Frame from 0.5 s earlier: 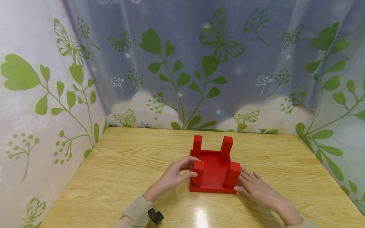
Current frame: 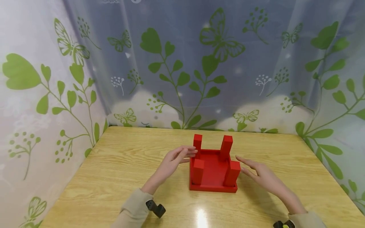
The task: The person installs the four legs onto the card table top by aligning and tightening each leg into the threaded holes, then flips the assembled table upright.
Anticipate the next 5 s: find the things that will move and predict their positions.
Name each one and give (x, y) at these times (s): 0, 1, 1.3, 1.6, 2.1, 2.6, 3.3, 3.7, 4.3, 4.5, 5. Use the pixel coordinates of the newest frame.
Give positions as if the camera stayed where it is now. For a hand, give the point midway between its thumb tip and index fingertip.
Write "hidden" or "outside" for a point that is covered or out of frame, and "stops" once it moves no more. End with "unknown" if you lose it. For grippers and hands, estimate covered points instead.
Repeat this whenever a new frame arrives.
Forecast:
small red four-legged table: (213, 169) (213, 169) (214, 169) (213, 169) (212, 166) (209, 159) (205, 151) (211, 144) (213, 145) (211, 149) (208, 158)
left hand: (192, 148) (190, 159) (193, 163) (193, 162) (192, 159) (187, 151) (183, 150) (186, 144) (188, 141) (188, 142) (187, 148)
right hand: (234, 160) (230, 160) (228, 162) (228, 163) (229, 159) (227, 154) (226, 149) (231, 144) (233, 142) (232, 143) (227, 150)

